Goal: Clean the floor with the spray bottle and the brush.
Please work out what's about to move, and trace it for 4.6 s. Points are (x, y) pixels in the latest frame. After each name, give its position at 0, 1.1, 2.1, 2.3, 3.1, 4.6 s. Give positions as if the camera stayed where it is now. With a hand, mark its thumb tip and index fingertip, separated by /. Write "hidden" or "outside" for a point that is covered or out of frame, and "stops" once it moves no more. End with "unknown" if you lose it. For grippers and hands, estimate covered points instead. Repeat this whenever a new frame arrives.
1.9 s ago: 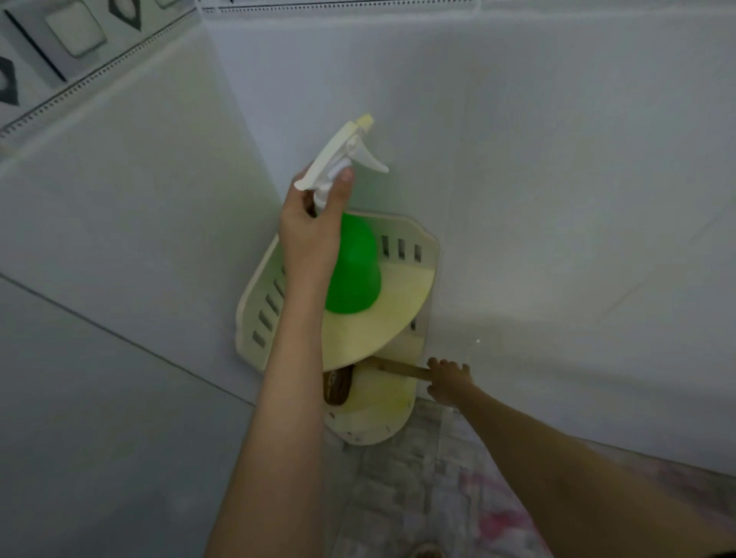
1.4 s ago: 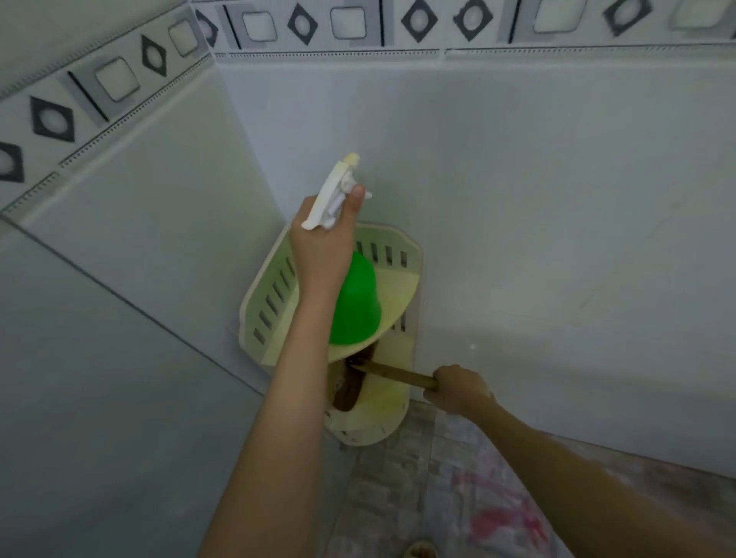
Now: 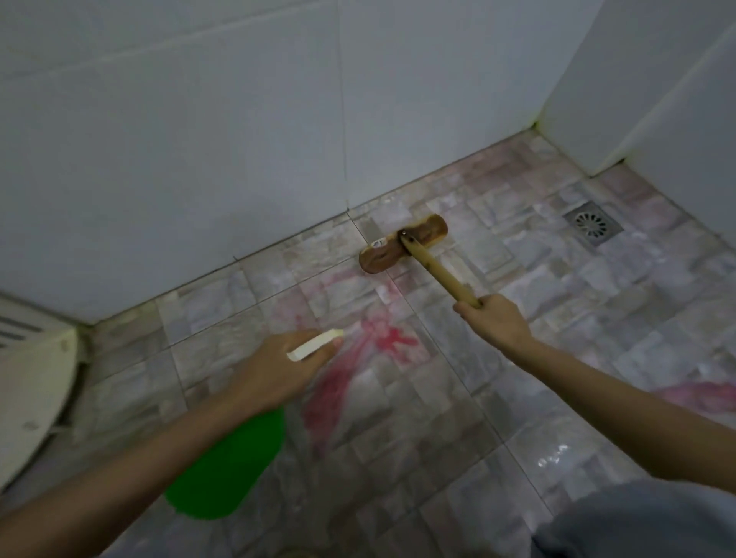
green spray bottle: (236, 449) (235, 509) (186, 515) (158, 541) outside (225, 474)
wooden scrub brush: (408, 243) (390, 290) (338, 341) (344, 397) (221, 355) (404, 371)
left hand: (338, 336)/(338, 353) (339, 357)/(314, 405) (250, 351)/(256, 388) (216, 370)/(224, 405) (133, 380)/(163, 414) (276, 328)/(288, 357)
right hand: (456, 303)/(468, 323) (437, 317)/(401, 283) (407, 354)/(355, 334) (408, 396)/(354, 385) (299, 362)/(260, 345) (451, 358)/(403, 341)

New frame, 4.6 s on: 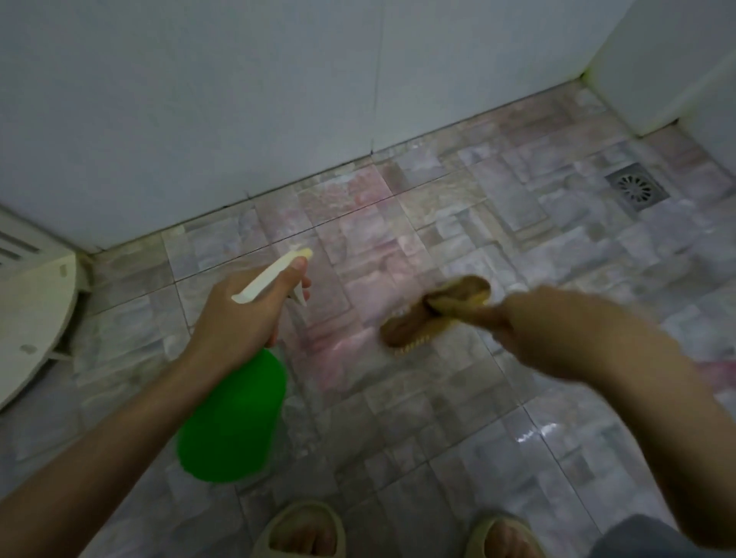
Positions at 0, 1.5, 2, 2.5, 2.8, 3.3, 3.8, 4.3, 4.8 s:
green spray bottle: (236, 403) (169, 377) (170, 348) (169, 350) (180, 350) (235, 326) (335, 237) (422, 184) (459, 167)
wooden scrub brush: (438, 309) (281, 213) (339, 182) (282, 190) (334, 171) (340, 176) (490, 110) (501, 113) (539, 96)
left hand: (298, 253)/(308, 289) (184, 214)/(214, 250) (205, 196)/(220, 244) (189, 191)/(206, 250) (182, 192)/(213, 223) (243, 183)/(267, 219) (386, 96)/(389, 150) (483, 66)/(477, 107) (506, 53)/(508, 83)
right hand: (490, 302)/(437, 279) (346, 254)/(295, 212) (392, 217)/(356, 172) (335, 244)/(314, 206) (368, 235)/(365, 214) (404, 225)/(388, 189) (523, 161)/(518, 134) (552, 152)/(553, 138) (592, 131)/(590, 116)

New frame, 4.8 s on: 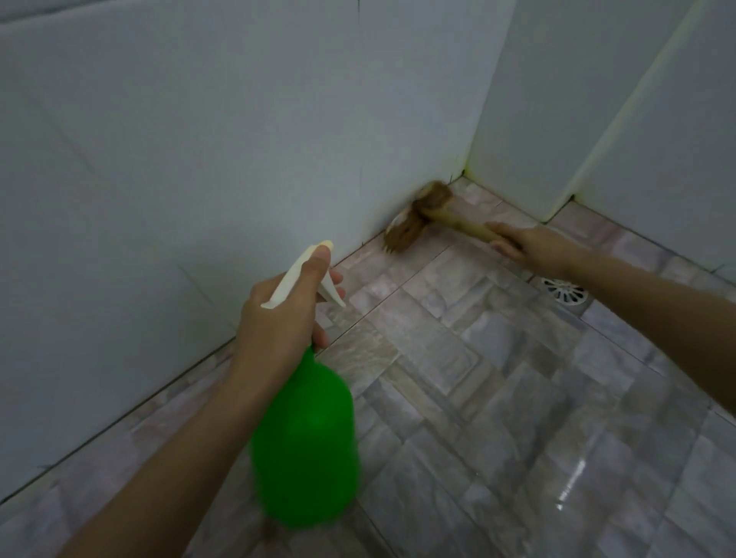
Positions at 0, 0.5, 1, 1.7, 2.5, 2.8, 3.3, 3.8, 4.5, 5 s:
green spray bottle: (305, 423) (293, 438) outside outside hidden hidden hidden hidden hidden hidden
wooden scrub brush: (422, 214) (418, 221) (398, 238) (169, 411) outside outside outside outside outside outside
left hand: (325, 240)/(350, 265) (317, 246)/(342, 265) (217, 321)/(258, 340) outside unknown
right hand: (493, 242)/(484, 223) (495, 232)/(487, 214) (439, 284)/(444, 275) (235, 483)/(227, 419) outside outside outside outside outside outside

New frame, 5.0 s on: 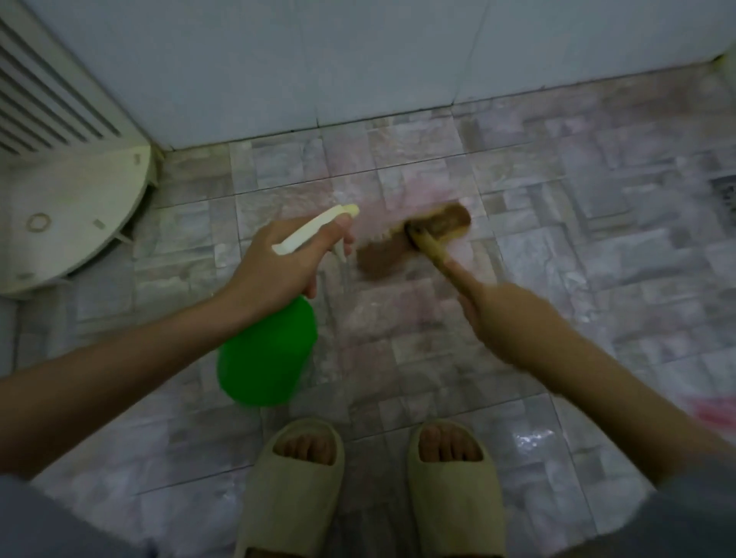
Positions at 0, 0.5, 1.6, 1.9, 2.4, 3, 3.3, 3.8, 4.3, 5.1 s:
green spray bottle: (271, 339) (329, 317) (400, 272) (421, 261) (475, 194) (518, 133) (535, 117) (558, 100) (594, 100) (579, 94)
wooden scrub brush: (416, 238) (515, 308) (570, 249) (573, 207) (603, 148) (693, 77) (735, 70) (704, 75) (729, 94) outside
left hand: (342, 214)/(351, 240) (418, 209)/(419, 242) (501, 162)/(495, 203) (527, 139)/(514, 182) (598, 34)/(562, 99) (640, 2)/(613, 59) outside/(639, 35) outside/(653, 36) outside/(701, 35) outside/(678, 33)
right hand: (462, 291)/(445, 239) (538, 378)/(548, 307) (585, 308)/(584, 241) (591, 242)/(587, 190) (598, 188)/(617, 139) (681, 115)/(705, 70) (709, 104)/(735, 78) (696, 127)/(728, 66) outside (688, 100)/outside

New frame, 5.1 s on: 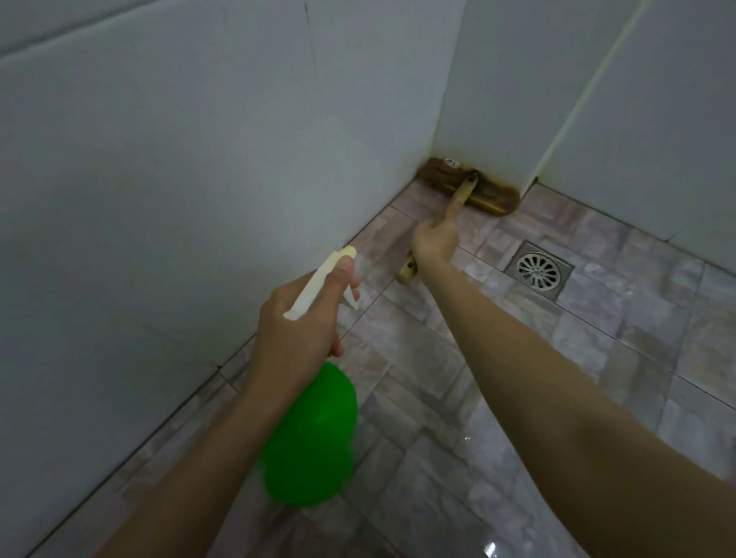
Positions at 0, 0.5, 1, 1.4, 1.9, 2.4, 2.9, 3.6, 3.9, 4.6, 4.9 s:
green spray bottle: (312, 420) (292, 433) (295, 435) (348, 444) (374, 468) (374, 538) outside outside outside outside outside
wooden scrub brush: (468, 188) (463, 186) (457, 190) (462, 213) (544, 278) (516, 277) (479, 391) (372, 444) (380, 419) (566, 540) outside
left hand: (344, 253)/(368, 276) (323, 251)/(347, 271) (334, 254)/(357, 273) (405, 266)/(418, 288) (443, 289)/(457, 306) (462, 329)/(460, 354) (372, 409)/(392, 427) outside/(258, 542) outside outside outside
right hand: (432, 227)/(464, 202) (426, 224)/(459, 197) (447, 229)/(461, 195) (500, 241)/(493, 222) (595, 318)/(568, 286) (548, 322)/(514, 266) (529, 451)/(488, 380) (428, 496)/(385, 431) (435, 494)/(400, 429) outside outside

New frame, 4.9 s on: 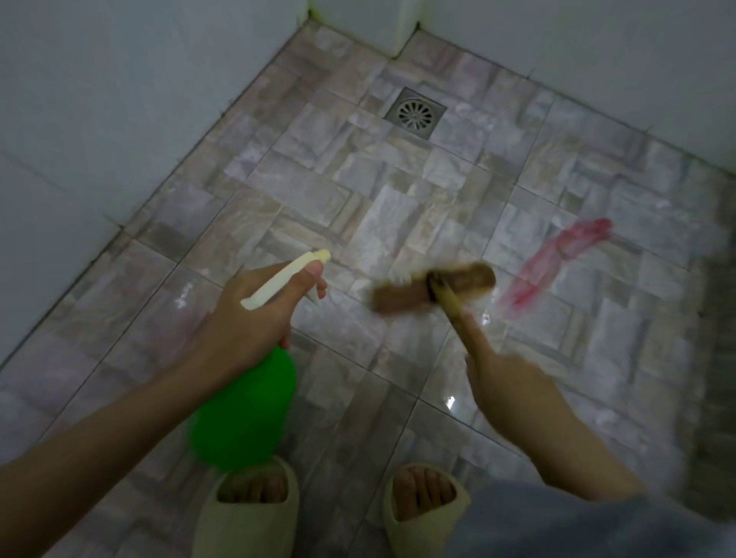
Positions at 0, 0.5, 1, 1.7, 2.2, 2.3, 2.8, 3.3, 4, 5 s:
green spray bottle: (246, 396) (252, 333) (342, 334) (393, 365) (416, 335) (419, 328) (450, 297) (498, 254) (506, 255) (382, 404)
wooden scrub brush: (436, 289) (424, 218) (515, 343) (579, 403) (580, 398) (577, 396) (571, 390) (579, 392) (577, 393) (597, 492)
left hand: (314, 257)/(321, 294) (340, 212)/(346, 245) (468, 257)/(447, 286) (530, 298)/(491, 327) (569, 272)/(520, 299) (575, 266)/(524, 295) (613, 237)/(562, 263) (642, 207)/(600, 225) (647, 213)/(607, 228) (574, 352)/(514, 352)
right hand: (462, 352)/(456, 287) (445, 279)/(439, 219) (530, 421)/(555, 363) (577, 492)/(625, 439) (574, 483)/(626, 429) (572, 475)/(620, 424) (571, 474)/(606, 420) (571, 470)/(622, 423) (572, 479)/(621, 424) outside/(629, 501)

